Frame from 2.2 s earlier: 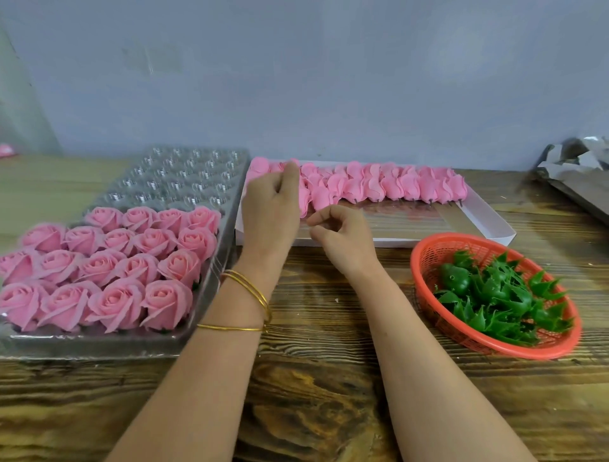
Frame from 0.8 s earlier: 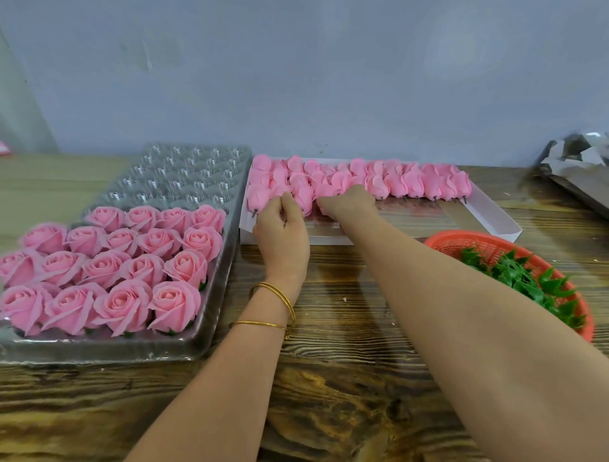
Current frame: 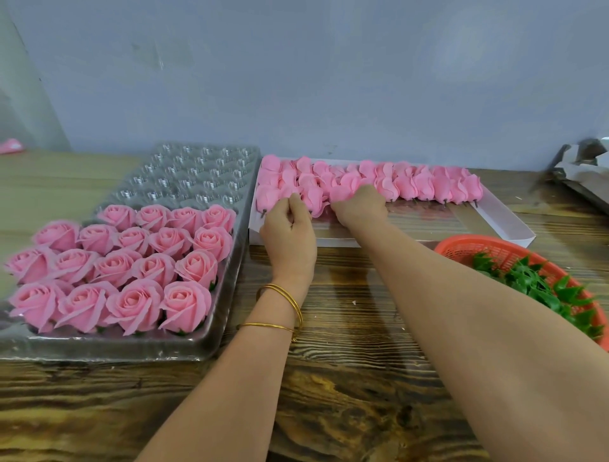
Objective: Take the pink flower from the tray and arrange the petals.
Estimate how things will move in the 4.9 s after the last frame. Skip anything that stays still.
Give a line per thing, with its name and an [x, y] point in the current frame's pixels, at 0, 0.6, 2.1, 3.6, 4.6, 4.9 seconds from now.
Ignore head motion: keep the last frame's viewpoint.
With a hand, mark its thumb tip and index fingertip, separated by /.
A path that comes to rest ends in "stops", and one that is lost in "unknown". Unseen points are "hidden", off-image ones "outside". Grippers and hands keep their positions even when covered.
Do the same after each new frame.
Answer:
pink rose bud: [342, 193] [344, 184] [315, 210] [319, 214] [324, 222] [312, 215]
left hand: [290, 194]/[301, 221] [286, 193]/[297, 217] [342, 209]/[341, 206] [340, 215]/[349, 210] [352, 217]/[361, 218] [341, 204]/[336, 214]
right hand: [341, 198]/[351, 198] [340, 197]/[355, 210] [330, 230]/[320, 215] [328, 232]/[329, 227] [332, 207]/[332, 217] [341, 228]/[334, 218]

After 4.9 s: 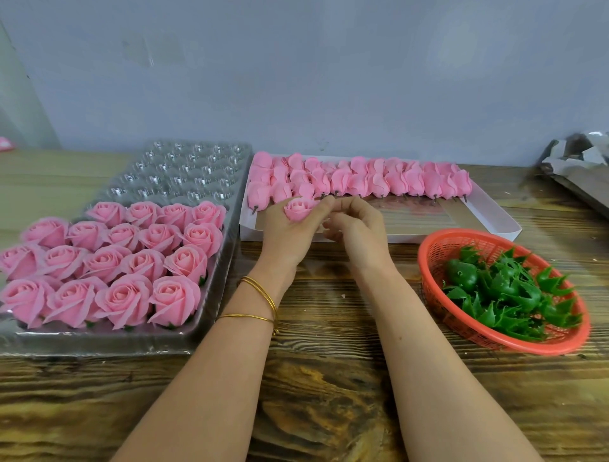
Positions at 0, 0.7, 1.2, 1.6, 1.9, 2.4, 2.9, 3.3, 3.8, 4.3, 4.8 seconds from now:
left hand: [330, 199]/[325, 209] [331, 198]/[329, 205] [326, 197]/[323, 206] [328, 196]/[325, 212] [326, 198]/[323, 212] [322, 192]/[316, 213] [322, 192]/[316, 214] [330, 205]/[320, 222] [333, 208]/[328, 226] [334, 208]/[339, 218] [314, 193]/[312, 218]
right hand: [330, 223]/[323, 213] [299, 239]/[298, 216] [299, 245]/[292, 215] [298, 240]/[300, 218] [301, 237]/[294, 220] [301, 239]/[303, 222] [310, 224]/[306, 211] [305, 208]/[314, 206] [304, 214]/[311, 213] [297, 214]/[310, 212] [324, 216]/[307, 209]

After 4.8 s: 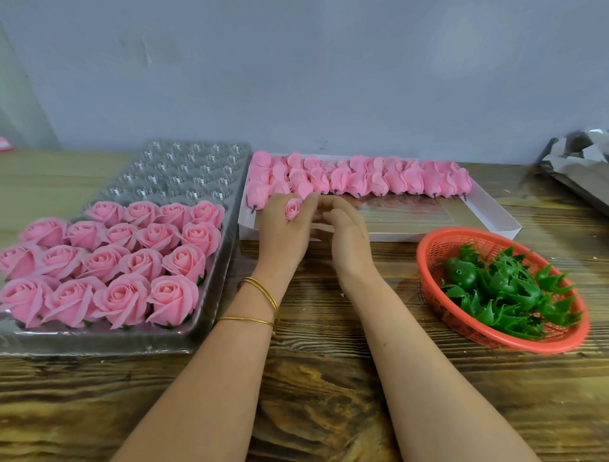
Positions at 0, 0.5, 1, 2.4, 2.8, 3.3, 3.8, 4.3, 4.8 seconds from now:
left hand: [313, 192]/[310, 217] [315, 184]/[316, 207] [324, 192]/[326, 208] [308, 180]/[319, 202] [318, 188]/[323, 203] [319, 195]/[324, 213] [323, 196]/[323, 217] [326, 194]/[339, 203] [304, 178]/[319, 206]
right hand: [323, 214]/[305, 207] [294, 239]/[299, 216] [300, 244]/[289, 224] [293, 238]/[299, 217] [296, 237]/[287, 212] [301, 199]/[303, 204] [298, 208]/[306, 214] [292, 211]/[301, 208] [296, 225]/[300, 203]

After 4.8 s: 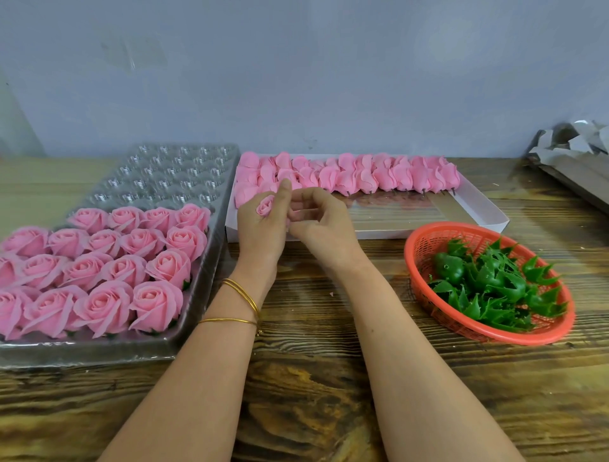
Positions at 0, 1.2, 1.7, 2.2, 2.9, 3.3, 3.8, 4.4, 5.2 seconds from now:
pink rose bud: [267, 207] [269, 209] [269, 206] [271, 205] [274, 208] [282, 217] [282, 219] [263, 207] [269, 205]
left hand: [289, 178]/[304, 206] [285, 177]/[291, 215] [299, 184]/[301, 208] [296, 185]/[299, 210] [299, 188]/[306, 213] [310, 199]/[312, 217] [310, 198]/[309, 222] [278, 180]/[285, 216] [300, 186]/[300, 212]
right hand: [283, 226]/[286, 204] [276, 244]/[276, 219] [282, 235]/[275, 219] [278, 240]/[279, 218] [299, 216]/[295, 208] [281, 210]/[292, 209] [281, 212]/[292, 206] [295, 209]/[286, 209] [277, 238]/[271, 217]

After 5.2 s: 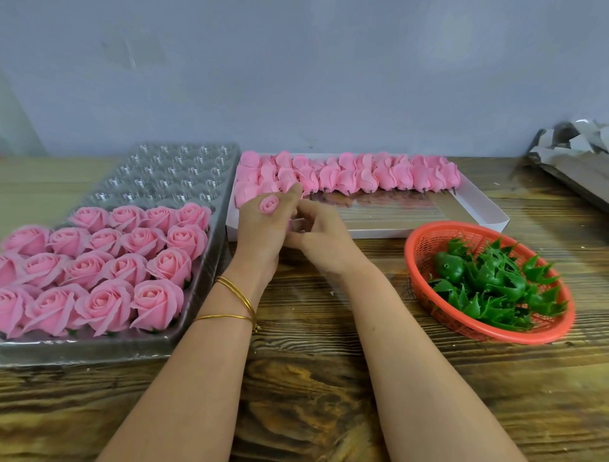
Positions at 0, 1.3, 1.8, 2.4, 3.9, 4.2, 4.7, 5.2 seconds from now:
pink rose bud: [269, 204] [266, 203] [268, 203] [269, 206] [282, 215] [279, 215] [272, 206] [272, 207]
left hand: [301, 185]/[300, 211] [291, 182]/[290, 208] [291, 181]/[294, 207] [287, 180]/[299, 200] [307, 196]/[323, 209] [303, 194]/[314, 206] [293, 187]/[295, 211] [305, 188]/[309, 200]
right hand: [278, 237]/[272, 216] [277, 241]/[273, 220] [277, 233]/[274, 218] [275, 239]/[281, 217] [279, 209]/[284, 207] [283, 207]/[285, 208] [284, 242]/[283, 214] [284, 235]/[281, 217]

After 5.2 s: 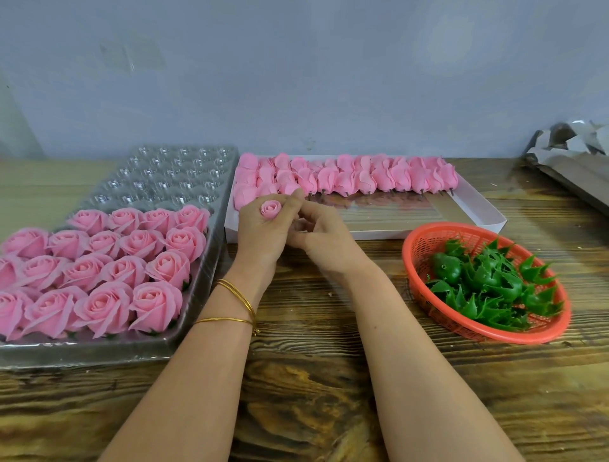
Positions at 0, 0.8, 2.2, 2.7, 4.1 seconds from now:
pink rose bud: [270, 209] [270, 206] [277, 214] [263, 206] [280, 216]
left hand: [303, 190]/[307, 202] [300, 189]/[305, 201] [300, 197]/[301, 208] [285, 186]/[283, 196] [307, 201]/[303, 208]
right hand: [282, 237]/[279, 219] [285, 238]/[275, 211] [279, 207]/[284, 206] [274, 241]/[283, 212] [281, 209]/[289, 203]

